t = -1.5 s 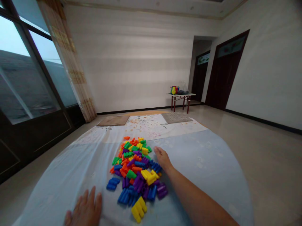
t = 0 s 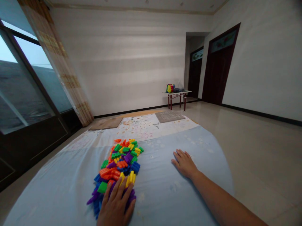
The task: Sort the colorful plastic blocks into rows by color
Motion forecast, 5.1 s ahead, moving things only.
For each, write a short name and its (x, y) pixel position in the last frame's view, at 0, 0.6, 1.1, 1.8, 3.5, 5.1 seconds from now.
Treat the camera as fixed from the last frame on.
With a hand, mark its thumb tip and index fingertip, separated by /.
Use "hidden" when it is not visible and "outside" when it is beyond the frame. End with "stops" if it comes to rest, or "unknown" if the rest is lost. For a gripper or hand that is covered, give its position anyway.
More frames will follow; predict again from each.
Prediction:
pile of colorful plastic blocks: (119, 171) (118, 175) (115, 176) (116, 171) (121, 172) (114, 176)
left hand: (132, 201)/(134, 185) (157, 199)/(158, 182) (146, 193)/(145, 178) (119, 192)/(122, 175) (81, 186)/(90, 183) (82, 184)/(90, 181)
right hand: (173, 160)/(174, 153) (174, 161)/(176, 153) (175, 162)/(177, 154) (176, 162)/(178, 155) (122, 144)/(126, 147) (123, 152)/(126, 149)

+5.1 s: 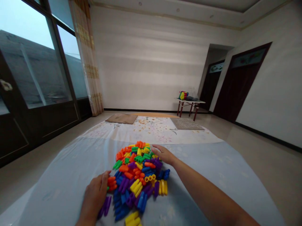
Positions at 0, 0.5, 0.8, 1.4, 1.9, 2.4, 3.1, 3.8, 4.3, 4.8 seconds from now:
pile of colorful plastic blocks: (137, 175) (139, 174) (142, 175) (141, 172) (144, 173) (140, 176) stops
left hand: (107, 175)/(112, 174) (115, 175)/(117, 170) (130, 179)/(126, 163) (133, 214)/(134, 178) (121, 180)/(118, 167) (91, 196)/(83, 190) unknown
right hand: (151, 151)/(149, 148) (157, 199)/(156, 161) (162, 182)/(164, 158) (170, 189)/(165, 173) (173, 183)/(169, 173) (175, 187)/(172, 174) (171, 196)/(170, 176) (171, 197)/(169, 178) stops

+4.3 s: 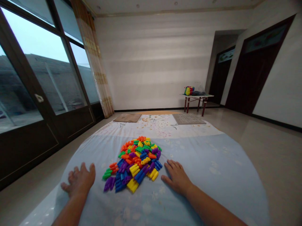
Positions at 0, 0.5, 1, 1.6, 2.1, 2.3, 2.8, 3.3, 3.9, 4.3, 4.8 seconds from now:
left hand: (91, 165)/(83, 165) (116, 159)/(114, 157) (119, 163)/(116, 158) (132, 188)/(128, 163) (136, 172)/(130, 153) (120, 187)/(118, 167) (135, 176)/(131, 163) (119, 158)/(122, 160) stops
right hand: (163, 177)/(165, 164) (164, 178)/(165, 166) (151, 182)/(151, 158) (156, 171)/(155, 158) (157, 164)/(156, 153) (156, 173)/(156, 161) (152, 174)/(148, 167) (170, 165)/(168, 165) (169, 166)/(167, 166) (170, 166)/(167, 166) (160, 162)/(160, 155)

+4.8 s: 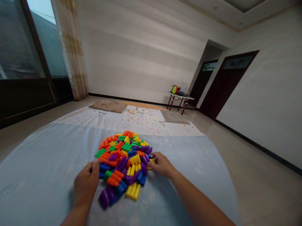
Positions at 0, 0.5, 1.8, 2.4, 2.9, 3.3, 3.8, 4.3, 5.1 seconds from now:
yellow plastic block: (151, 164) (153, 166) (150, 177) (164, 167) (163, 168) (166, 150) (158, 138) stops
left hand: (97, 163)/(100, 164) (97, 163)/(101, 165) (98, 163)/(101, 163) (98, 162)/(100, 165) (91, 159)/(94, 162) (91, 161)/(94, 161) (92, 161)/(96, 163) (93, 162)/(96, 161) (94, 161)/(97, 161)
right hand: (150, 165)/(149, 157) (152, 157)/(151, 156) (155, 178)/(151, 162) (163, 171)/(164, 165) (166, 172)/(163, 165) (167, 150)/(167, 147) (159, 137)/(160, 137) (150, 160)/(149, 155) (140, 168)/(138, 158)

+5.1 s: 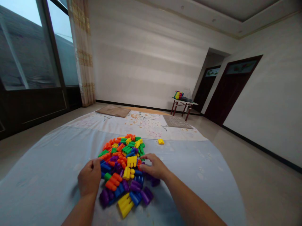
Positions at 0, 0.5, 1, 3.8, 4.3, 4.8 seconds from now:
yellow plastic block: (132, 162) (154, 152) (164, 158) (164, 148) stops
orange plastic block: (139, 163) (139, 163) (139, 163) (175, 157) (187, 148) (187, 149)
right hand: (140, 168)/(139, 159) (156, 156)/(152, 152) (163, 162)/(163, 156) (174, 162)/(176, 154) (186, 149)/(187, 146) (186, 150)/(189, 147)

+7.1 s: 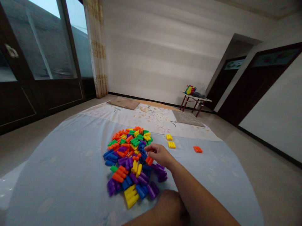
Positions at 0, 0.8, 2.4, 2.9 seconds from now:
orange plastic block: hidden (146, 150) (192, 138) (195, 139)
right hand: (149, 154)/(144, 151) (149, 151)/(145, 148) (193, 141)/(192, 138) (163, 166)/(161, 161)

